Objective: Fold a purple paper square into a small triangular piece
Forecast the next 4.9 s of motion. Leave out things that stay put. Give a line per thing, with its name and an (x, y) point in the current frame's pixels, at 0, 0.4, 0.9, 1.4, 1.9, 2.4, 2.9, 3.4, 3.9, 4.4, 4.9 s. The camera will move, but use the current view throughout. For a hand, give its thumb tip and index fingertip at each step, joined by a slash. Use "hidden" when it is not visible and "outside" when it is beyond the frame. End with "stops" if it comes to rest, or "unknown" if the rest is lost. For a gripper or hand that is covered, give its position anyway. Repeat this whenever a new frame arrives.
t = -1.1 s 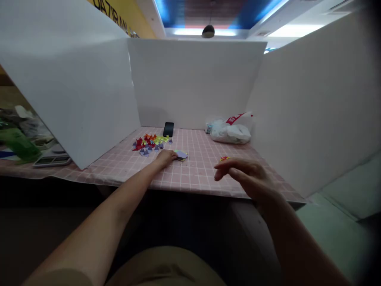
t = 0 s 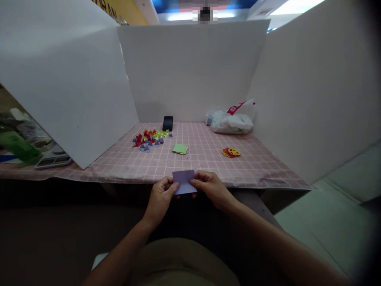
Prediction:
purple paper square: (185, 182) (183, 188) (181, 193) (181, 191) (178, 193) (177, 194) stops
left hand: (180, 183)/(181, 184) (178, 187)/(177, 184) (171, 190)/(174, 191) (178, 195)/(178, 190) (173, 192)/(172, 197) (171, 192)/(171, 200) (174, 196)/(172, 203) (174, 196)/(171, 204) (174, 196)/(170, 206) (177, 200)/(171, 211) (177, 197)/(175, 206)
right hand: (188, 181)/(188, 184) (188, 185)/(185, 182) (191, 191)/(187, 190) (189, 190)/(186, 187) (182, 192)/(184, 197) (182, 194)/(185, 200) (183, 192)/(187, 200) (181, 195)/(185, 201) stops

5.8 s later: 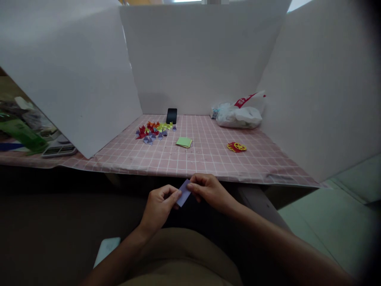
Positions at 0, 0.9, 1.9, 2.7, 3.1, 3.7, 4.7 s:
purple paper square: (183, 193) (178, 194) (180, 196) (179, 197) (179, 200) (177, 201) (179, 204)
left hand: (182, 190)/(180, 200) (177, 184)/(174, 191) (180, 189)/(179, 195) (180, 190)/(178, 191) (177, 192)/(177, 190) (176, 189)/(176, 189) (181, 193)/(177, 190)
right hand: (187, 185)/(192, 191) (183, 195)/(185, 197) (184, 189)/(184, 190) (184, 191)/(182, 188) (187, 190)/(184, 191) (188, 194)/(181, 197) (182, 194)/(190, 203)

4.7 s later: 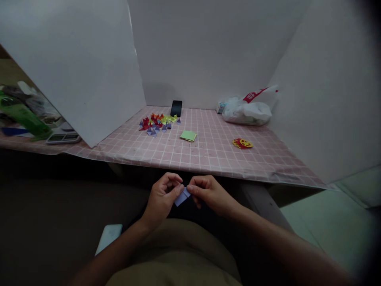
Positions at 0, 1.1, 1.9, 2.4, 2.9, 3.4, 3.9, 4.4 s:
right hand: (185, 187)/(193, 196) (185, 187)/(189, 191) (190, 189)/(188, 190) (193, 190)/(188, 195) (190, 189)/(189, 185) stops

